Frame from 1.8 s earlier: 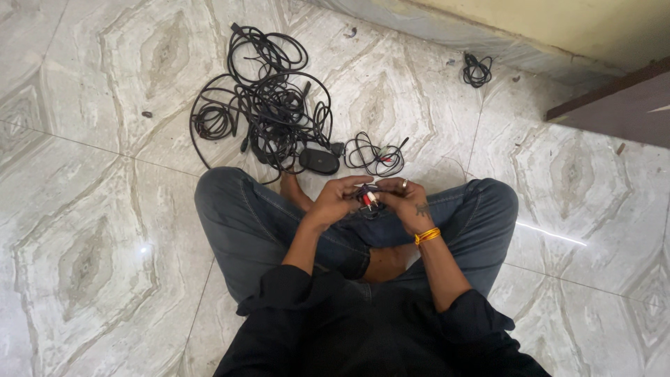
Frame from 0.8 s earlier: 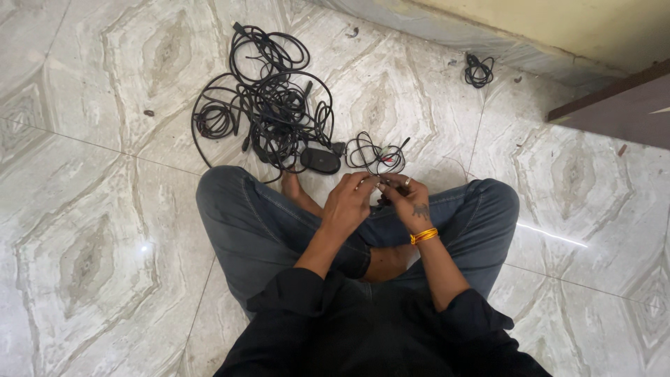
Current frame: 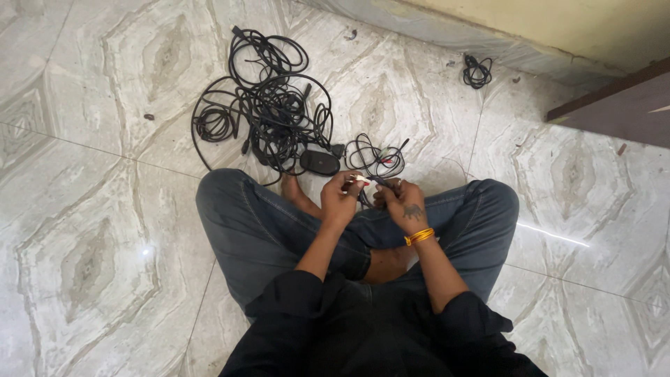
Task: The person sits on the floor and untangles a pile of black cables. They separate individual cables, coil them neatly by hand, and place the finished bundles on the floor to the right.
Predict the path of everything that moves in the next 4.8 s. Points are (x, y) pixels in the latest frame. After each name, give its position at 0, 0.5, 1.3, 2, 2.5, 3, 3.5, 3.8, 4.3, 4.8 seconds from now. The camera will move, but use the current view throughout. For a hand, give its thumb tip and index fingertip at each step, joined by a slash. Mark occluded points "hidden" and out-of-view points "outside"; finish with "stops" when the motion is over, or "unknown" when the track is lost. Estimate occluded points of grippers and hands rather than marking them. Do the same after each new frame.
left hand: (360, 181)/(360, 174) (359, 179)/(360, 173) (352, 174)/(357, 177) (370, 179)/(375, 183) (359, 173)/(368, 194) (373, 183)/(378, 190) (372, 182)/(378, 194) (367, 179)/(371, 192) (370, 186)/(375, 176) (369, 182)/(376, 172)
right hand: (379, 187)/(378, 185) (387, 181)/(380, 180) (386, 182)/(378, 171) (387, 182)/(380, 175) (367, 190)/(365, 183) (378, 182)/(374, 185) (377, 181)/(375, 186) (379, 183)/(374, 186) (393, 175)/(385, 178) (392, 173)/(386, 182)

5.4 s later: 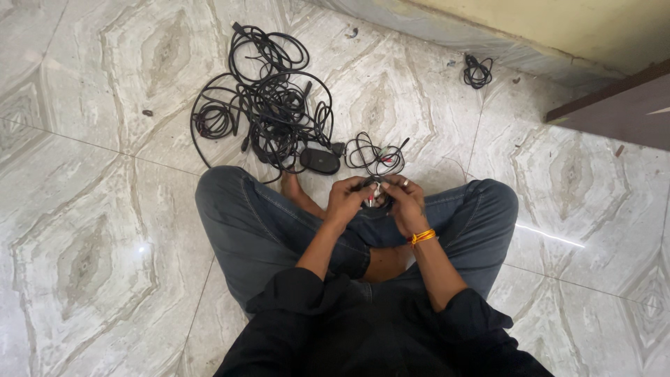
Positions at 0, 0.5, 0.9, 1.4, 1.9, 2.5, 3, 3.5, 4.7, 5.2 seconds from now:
left hand: (373, 187)/(376, 186) (367, 191)/(374, 174) (367, 187)/(370, 178) (365, 182)/(365, 176) (365, 184)/(360, 176) (366, 184)/(361, 178) (368, 182)/(359, 179) (372, 184)/(360, 182) (373, 184)/(362, 182) (373, 187)/(363, 187)

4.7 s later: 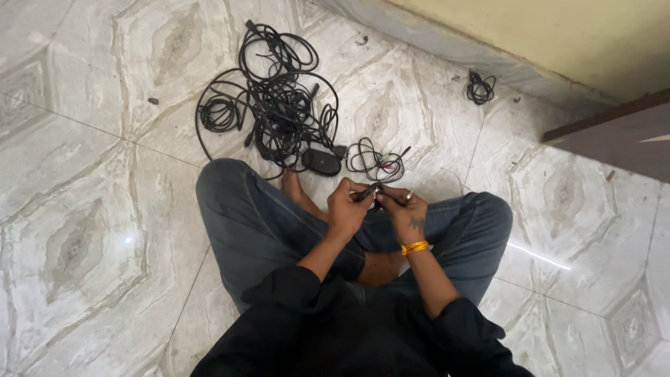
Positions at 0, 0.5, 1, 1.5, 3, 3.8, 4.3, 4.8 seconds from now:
left hand: (373, 192)/(363, 190) (373, 196)/(363, 195) (371, 190)/(364, 189) (369, 198)/(366, 188) (368, 192)/(370, 188) (371, 194)/(372, 190) (381, 213)/(378, 206) (375, 206)/(373, 198)

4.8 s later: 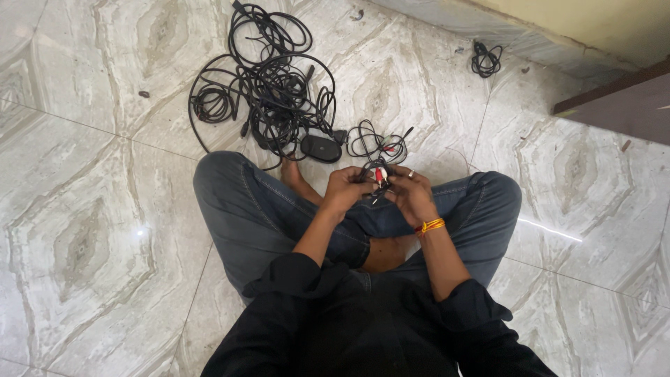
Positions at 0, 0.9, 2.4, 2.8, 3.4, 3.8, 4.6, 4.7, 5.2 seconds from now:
right hand: (394, 178)/(387, 169) (378, 181)/(378, 178) (383, 177)/(382, 173) stops

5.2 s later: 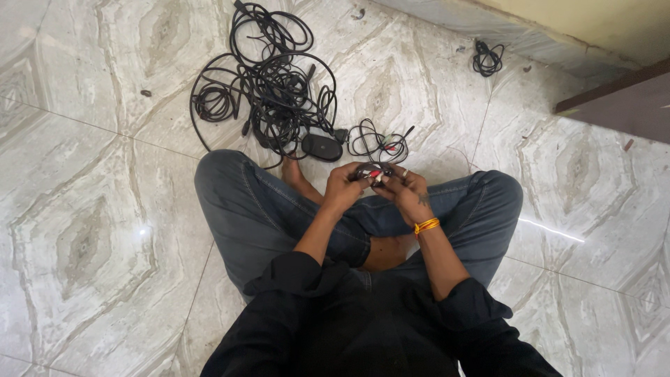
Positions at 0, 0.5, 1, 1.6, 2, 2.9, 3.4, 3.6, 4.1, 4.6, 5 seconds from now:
left hand: (371, 180)/(373, 170) (372, 180)/(372, 173) (371, 180)/(373, 171) (370, 180)/(373, 174) (372, 180)/(375, 175) (368, 181)/(370, 170) (363, 178)/(361, 162) (359, 171)/(354, 156) (365, 166)/(361, 156) (356, 163)/(360, 170) (360, 163)/(365, 170)
right hand: (384, 178)/(381, 166) (386, 180)/(382, 166) (384, 180)/(383, 165) (384, 179)/(386, 162) (386, 179)/(386, 163) (384, 181)/(379, 169) (380, 185)/(374, 176) (379, 187)/(370, 178) (378, 179)/(373, 181) (368, 188)/(365, 190) (371, 182)/(371, 195)

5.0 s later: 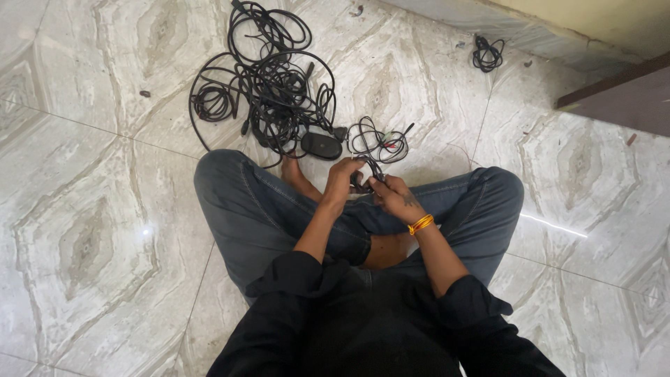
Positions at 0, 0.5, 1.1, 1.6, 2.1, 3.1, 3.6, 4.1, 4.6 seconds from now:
coiled black cable with red and white plugs: (365, 175) (364, 180) (366, 182) (367, 183) (371, 180) (375, 175) (378, 175) (439, 83) (432, 59)
left hand: (359, 161)/(365, 168) (360, 161)/(361, 175) (364, 160)/(360, 173) (369, 163)/(364, 176) (368, 160)/(368, 177) (368, 164)/(374, 173) (362, 167)/(362, 180) (366, 192)/(358, 192) (367, 191)/(359, 189)
right hand: (371, 180)/(371, 192) (372, 180)/(365, 187) (370, 180)/(366, 188) (376, 175)/(369, 187) (380, 172)/(375, 184) (387, 168)/(379, 176) (386, 173)/(385, 176) (461, 86)/(454, 97) (412, 147)/(411, 145)

